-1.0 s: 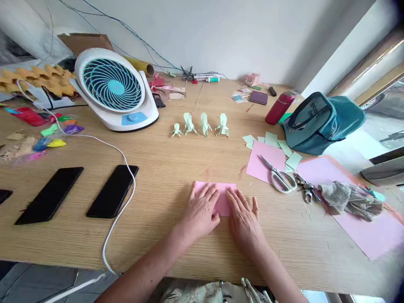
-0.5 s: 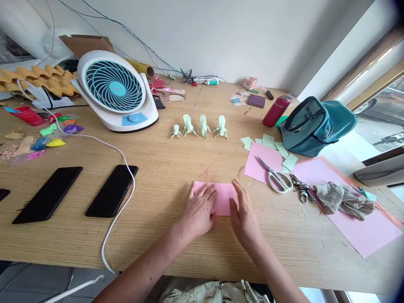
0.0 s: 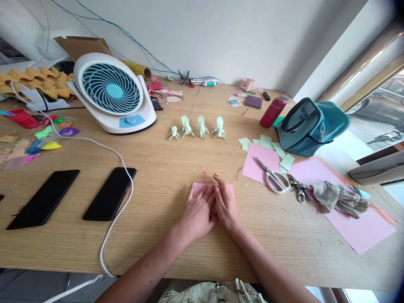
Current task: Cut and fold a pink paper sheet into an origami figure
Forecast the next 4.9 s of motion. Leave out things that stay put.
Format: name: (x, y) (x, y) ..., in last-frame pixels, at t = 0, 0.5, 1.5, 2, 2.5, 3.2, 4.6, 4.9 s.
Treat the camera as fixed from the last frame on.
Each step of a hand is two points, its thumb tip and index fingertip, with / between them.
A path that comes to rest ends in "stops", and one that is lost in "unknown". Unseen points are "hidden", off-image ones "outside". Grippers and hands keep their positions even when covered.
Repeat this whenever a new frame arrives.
folded pink paper: (214, 199) (212, 199) (214, 200) (205, 201) (209, 201) (205, 216) (203, 211) (201, 206)
left hand: (217, 211)/(222, 191) (220, 206)/(219, 189) (216, 208)/(214, 190) (193, 209)/(197, 188) (190, 210)/(195, 189) (197, 208)/(189, 189) (187, 202)/(183, 199) (185, 200)/(180, 189)
right hand: (216, 188)/(212, 176) (218, 187)/(213, 177) (216, 187)/(212, 178) (217, 187)/(213, 178) (218, 190)/(217, 182) (213, 201)/(216, 202) (211, 206)/(213, 210) (211, 205)/(210, 206)

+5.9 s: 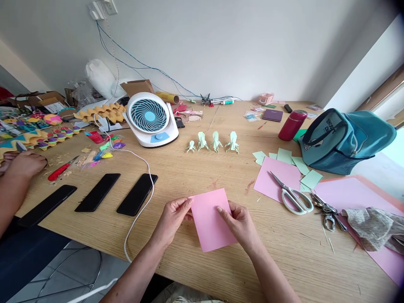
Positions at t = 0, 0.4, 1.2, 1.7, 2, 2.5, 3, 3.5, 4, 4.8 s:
folded pink paper: (213, 220) (215, 220) (211, 245) (215, 242) (215, 237) (224, 225) (221, 228) (220, 230) (224, 227) (212, 220)
left hand: (196, 199)/(198, 207) (201, 203)/(199, 216) (215, 215)/(203, 223) (218, 211)/(209, 219) (215, 210)/(204, 219) (203, 212)/(195, 224) (206, 214)/(213, 218) (211, 210)/(211, 218) (198, 215)/(197, 222) (192, 200)/(188, 208)
right hand: (217, 206)/(223, 219) (218, 206)/(217, 211) (221, 206)/(221, 209) (221, 208)/(225, 215) (225, 204)/(229, 214) (237, 196)/(240, 206) (233, 199)/(236, 209) (232, 199)/(235, 209) (238, 196)/(241, 206) (232, 196)/(238, 207)

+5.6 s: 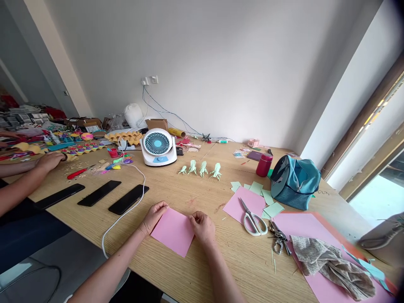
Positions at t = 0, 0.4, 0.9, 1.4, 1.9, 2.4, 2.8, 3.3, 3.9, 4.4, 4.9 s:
folded pink paper: (174, 231) (177, 241) (178, 244) (178, 237) (179, 237) (177, 236) (176, 234) (174, 231) (194, 207) (198, 192) (194, 193)
left hand: (169, 207)/(165, 212) (176, 212)/(171, 217) (186, 220)/(185, 222) (185, 219)/(186, 222) (185, 218)/(187, 222) (184, 216)/(184, 220) (184, 213)/(183, 218) (182, 213)/(181, 216) (180, 189)/(185, 194) (196, 194)/(199, 196) (191, 192)/(194, 193)
right hand: (192, 217)/(191, 223) (188, 223)/(188, 229) (190, 224)/(189, 229) (187, 220)/(191, 230) (191, 220)/(196, 232) (193, 226)/(198, 238) (195, 226)/(207, 239) (186, 224)/(192, 238) (207, 206)/(212, 221) (206, 197)/(202, 204) (250, 217)/(257, 221)

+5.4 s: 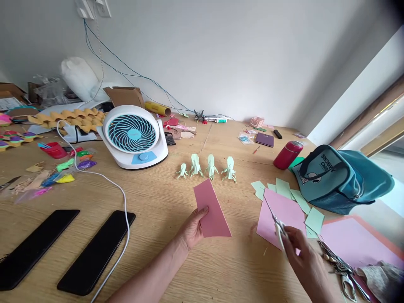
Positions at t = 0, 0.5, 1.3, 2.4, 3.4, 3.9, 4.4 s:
folded pink paper: (212, 210) (207, 205) (203, 202) (215, 208) (217, 200) stops
white-handled scissors: (278, 226) (252, 251) (244, 269) (248, 258) (251, 254) stops
left hand: (208, 208)/(210, 206) (204, 203)/(207, 201) (199, 199)/(202, 196) (215, 215)/(218, 207) (219, 220)/(219, 219) stops
right hand: (280, 235)/(280, 231) (256, 261)/(238, 256) (253, 281)/(232, 286) (257, 263)/(234, 271) (260, 259)/(236, 264) (261, 261)/(240, 271) (258, 259)/(241, 272)

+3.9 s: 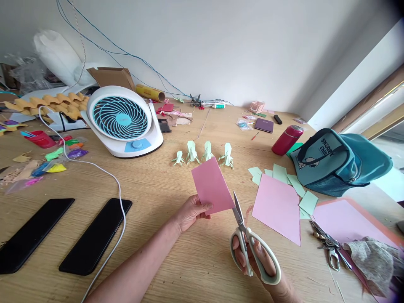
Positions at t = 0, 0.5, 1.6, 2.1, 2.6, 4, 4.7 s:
folded pink paper: (213, 186) (212, 187) (211, 195) (211, 194) (210, 194) (214, 198) (205, 188)
left hand: (215, 206)/(216, 202) (215, 206)/(216, 202) (206, 196)/(209, 193) (207, 197)/(210, 194) (206, 196)/(209, 193) (210, 200)/(211, 197) (200, 191)/(201, 187)
right hand: (255, 241)/(234, 250) (252, 240)/(235, 251) (245, 249)/(227, 253) (245, 246)/(229, 253) (242, 245)/(231, 258) (245, 243)/(231, 255) (249, 246)/(230, 255)

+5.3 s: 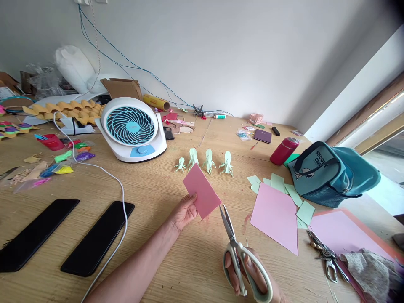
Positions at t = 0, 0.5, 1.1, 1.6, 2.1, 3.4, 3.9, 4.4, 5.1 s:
folded pink paper: (202, 192) (201, 192) (201, 192) (205, 196) (215, 208) (218, 210) (212, 215) (214, 218) (214, 218)
white-handled scissors: (238, 249) (237, 249) (238, 249) (238, 249) (240, 242) (241, 240) (235, 247) stops
left hand: (198, 193)/(201, 186) (197, 193)/(200, 186) (197, 193)/(200, 187) (201, 198)/(204, 195) (210, 208)/(211, 207) (214, 210)/(215, 208) (205, 200)/(208, 202) (207, 204)/(208, 203) (206, 203)/(208, 202)
right hand: (245, 256)/(226, 269) (244, 256)/(226, 267) (245, 258)/(225, 269) (245, 255)/(227, 266) (246, 248)/(228, 257) (247, 246)/(230, 255) (242, 255)/(227, 266) stops

